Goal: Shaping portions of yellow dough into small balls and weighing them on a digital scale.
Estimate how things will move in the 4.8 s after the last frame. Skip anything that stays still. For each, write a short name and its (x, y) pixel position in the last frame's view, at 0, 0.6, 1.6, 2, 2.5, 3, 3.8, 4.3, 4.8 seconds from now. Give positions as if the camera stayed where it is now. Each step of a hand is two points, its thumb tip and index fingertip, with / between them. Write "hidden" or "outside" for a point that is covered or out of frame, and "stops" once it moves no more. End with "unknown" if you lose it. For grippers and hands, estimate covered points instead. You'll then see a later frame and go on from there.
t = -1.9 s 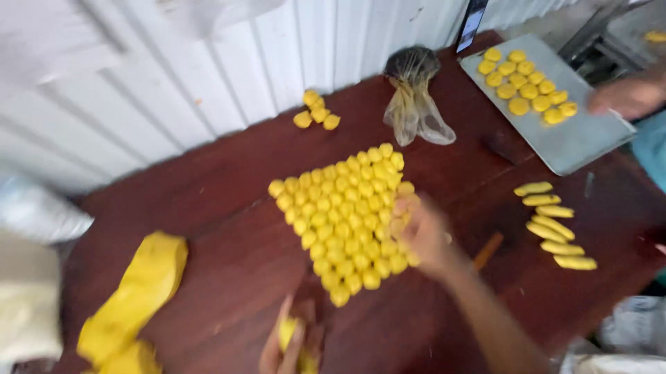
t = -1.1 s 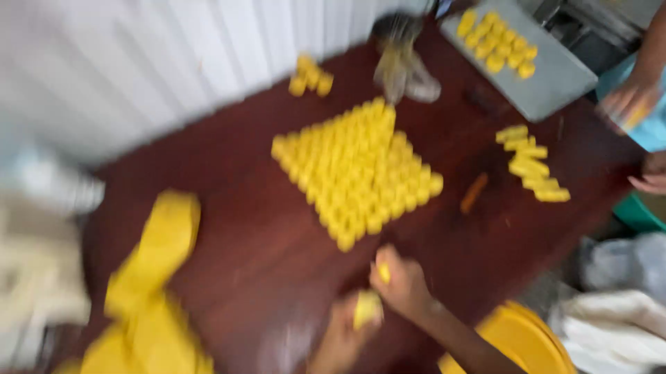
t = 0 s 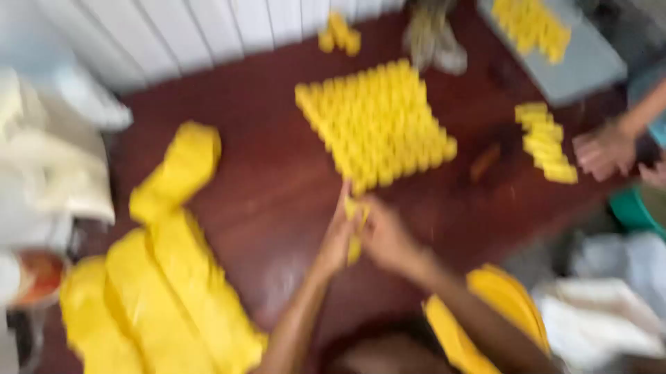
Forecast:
small yellow dough piece: (355, 223) (383, 248) (374, 193) (398, 249) (298, 261) (301, 241) (401, 220) (325, 184) (283, 230)
yellow dough ball: hidden (409, 214) (422, 84) stops
yellow dough ball: hidden hidden hidden (426, 223) (442, 100) (414, 101) stops
yellow dough ball: hidden hidden hidden hidden hidden hidden (423, 212) (451, 99) (420, 109)
left hand: (357, 214)/(347, 182) (384, 263)/(391, 251) (372, 219)/(371, 186) (403, 269)/(413, 264) (298, 256)/(302, 245) (305, 222)/(299, 199) (405, 235)/(412, 227) (306, 175)/(318, 161) (266, 223)/(266, 192)
right hand: (353, 232)/(348, 204) (394, 221)/(405, 216) (367, 203)/(371, 179) (405, 221)/(414, 212) (435, 101)/(441, 96) (374, 177)/(373, 156) (404, 205)/(412, 197) (449, 99)/(450, 97) (284, 237)/(278, 211)

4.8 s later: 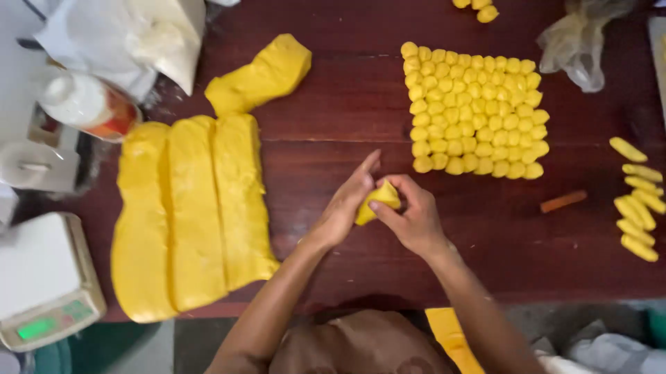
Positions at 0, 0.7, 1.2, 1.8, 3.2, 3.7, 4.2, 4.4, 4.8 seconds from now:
small yellow dough piece: (378, 202) (476, 226) (440, 180) (424, 258) hidden hidden hidden hidden hidden
long yellow dough piece: (260, 78) (260, 78) (260, 78) (260, 78) (273, 78) (294, 80) (377, 199) (390, 230) (418, 236)
yellow dough ball: hidden (491, 261) (587, 182) (572, 163) stops
left hand: (373, 186)/(381, 160) (489, 245)/(499, 236) (433, 159)/(448, 160) (412, 280)/(425, 247) (248, 110)/(218, 92) (276, 82)/(255, 63) (322, 248)/(327, 217) (342, 247)/(342, 245) (366, 240)/(360, 222)
right hand: (374, 208)/(383, 182) (495, 253)/(493, 259) (583, 176)/(608, 171) (406, 256)/(421, 237) (359, 144)/(375, 122) (294, 69)/(300, 49) (441, 217)/(439, 199) (449, 297)/(451, 275) (456, 244)/(481, 232)

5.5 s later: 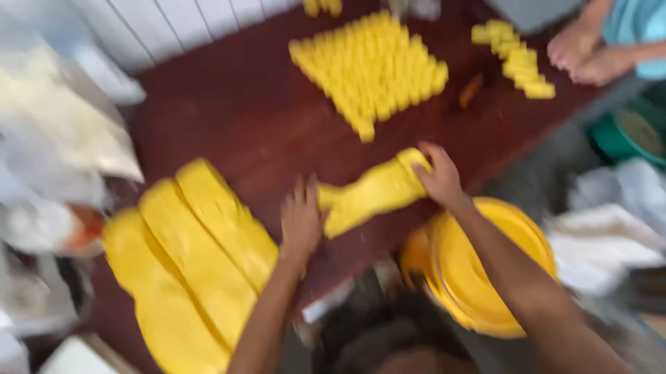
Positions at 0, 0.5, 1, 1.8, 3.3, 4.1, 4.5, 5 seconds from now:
long yellow dough piece: (373, 192) (376, 180) (384, 192) (367, 192) (376, 185) (399, 218) (399, 189) (392, 224)
left hand: (329, 206)/(315, 178) (371, 214)/(362, 185) (360, 206)/(356, 187) (356, 171)/(343, 155) (359, 207)/(346, 180) (426, 221)/(408, 203) (423, 210)/(409, 175) (363, 248)/(356, 225)
right hand: (416, 165)/(425, 144) (382, 201)/(380, 181) (381, 222)/(384, 188) (374, 163)/(378, 141) (355, 189)/(363, 183) (417, 203)/(422, 198) (424, 201)/(425, 172) (441, 212)/(446, 192)

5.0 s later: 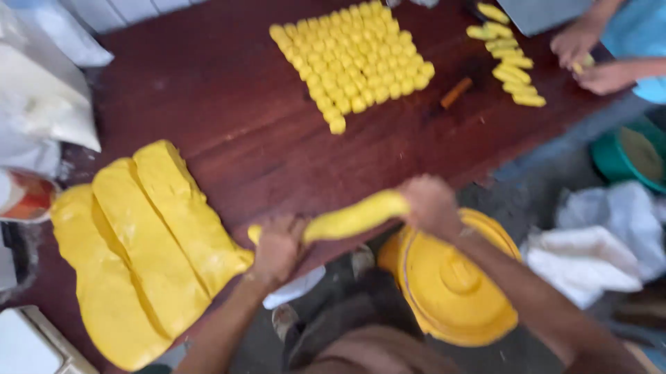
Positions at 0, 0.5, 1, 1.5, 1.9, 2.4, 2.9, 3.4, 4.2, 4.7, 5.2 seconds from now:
long yellow dough piece: (343, 221) (315, 198) (330, 155) (346, 144) (379, 141) (331, 182) (380, 101) (402, 115) (363, 184) (313, 163) (339, 148)
left hand: (315, 243)/(309, 219) (345, 224)/(335, 193) (338, 176)/(326, 148) (380, 140)/(368, 109) (369, 154)/(353, 120) (410, 218)/(415, 187) (425, 108)/(417, 68) (482, 111)/(476, 68) (321, 201)/(318, 187) (388, 191)/(398, 166) (413, 171)/(408, 141)
right hand: (395, 210)/(402, 189) (346, 215)/(352, 185) (381, 169)/(395, 136) (426, 100)/(453, 71) (452, 117)/(478, 87) (443, 175)/(449, 151) (453, 70)/(482, 47) (478, 69)/(504, 41) (472, 176)/(484, 165) (397, 183)/(405, 157) (419, 141)/(430, 119)

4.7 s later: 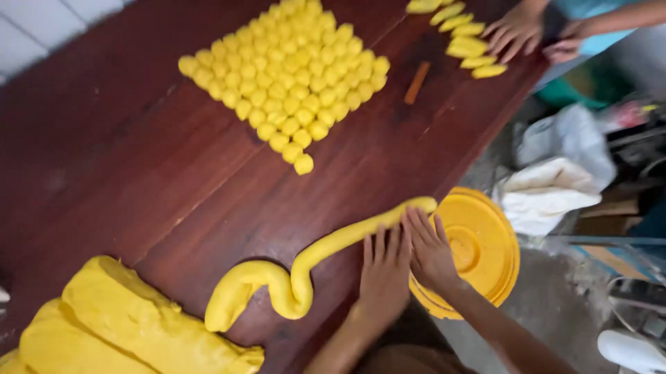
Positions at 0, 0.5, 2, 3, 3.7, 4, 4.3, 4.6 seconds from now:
long yellow dough piece: (307, 260) (333, 244) (265, 301) (291, 297) (266, 343) (267, 348) (293, 322) (280, 283)
yellow dough ball: hidden hidden hidden (354, 162) (333, 165) stops
yellow dough ball: hidden hidden hidden hidden hidden (406, 298) (399, 212) (342, 140)
left hand: (403, 269)/(404, 235) (422, 232)/(404, 199) (300, 282)/(293, 260) (335, 275)/(338, 263) (367, 317)/(349, 248) (392, 346)/(395, 329) (360, 286)/(360, 277) (331, 284)/(336, 282)
right hand: (407, 246)/(405, 215) (415, 195)/(418, 164) (332, 195)/(322, 164) (358, 172)/(351, 153) (355, 305)/(348, 277) (376, 308)/(387, 299) (374, 206)/(377, 201) (343, 151)/(343, 134)

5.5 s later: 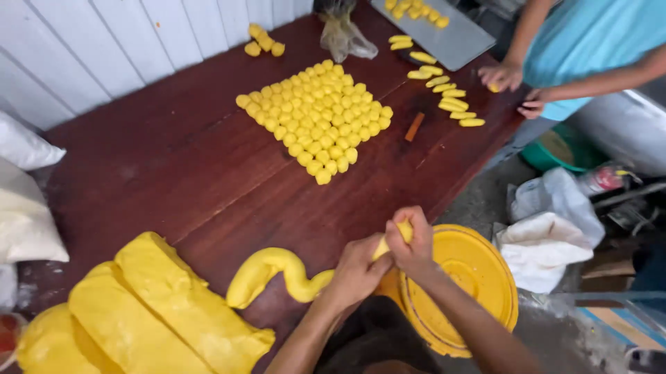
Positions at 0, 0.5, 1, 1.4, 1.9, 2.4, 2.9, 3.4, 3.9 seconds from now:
long yellow dough piece: (293, 272) (286, 256) (287, 279) (273, 293) (308, 225) (293, 244) (283, 251) (298, 235) (295, 241)
yellow dough ball: (404, 232) (359, 150) (359, 163) stops
yellow dough ball: hidden hidden hidden hidden (397, 170) (367, 149) stops
yellow dough ball: hidden hidden hidden hidden hidden hidden hidden (401, 147) (388, 127)
left hand: (390, 270)/(396, 264) (321, 250)/(323, 244) (346, 234)/(336, 209) (378, 276)/(378, 253) (366, 216)/(360, 206) (339, 220)/(321, 197) (377, 259)/(377, 242) (346, 235)/(348, 227) (338, 212)/(322, 189)
right hand: (385, 233)/(389, 226) (368, 151)/(366, 136) (353, 249)/(352, 218) (359, 261)/(364, 248) (389, 164)/(393, 159) (365, 200)/(367, 185) (360, 243)/(365, 226) (392, 166)/(395, 160) (378, 162)/(384, 139)

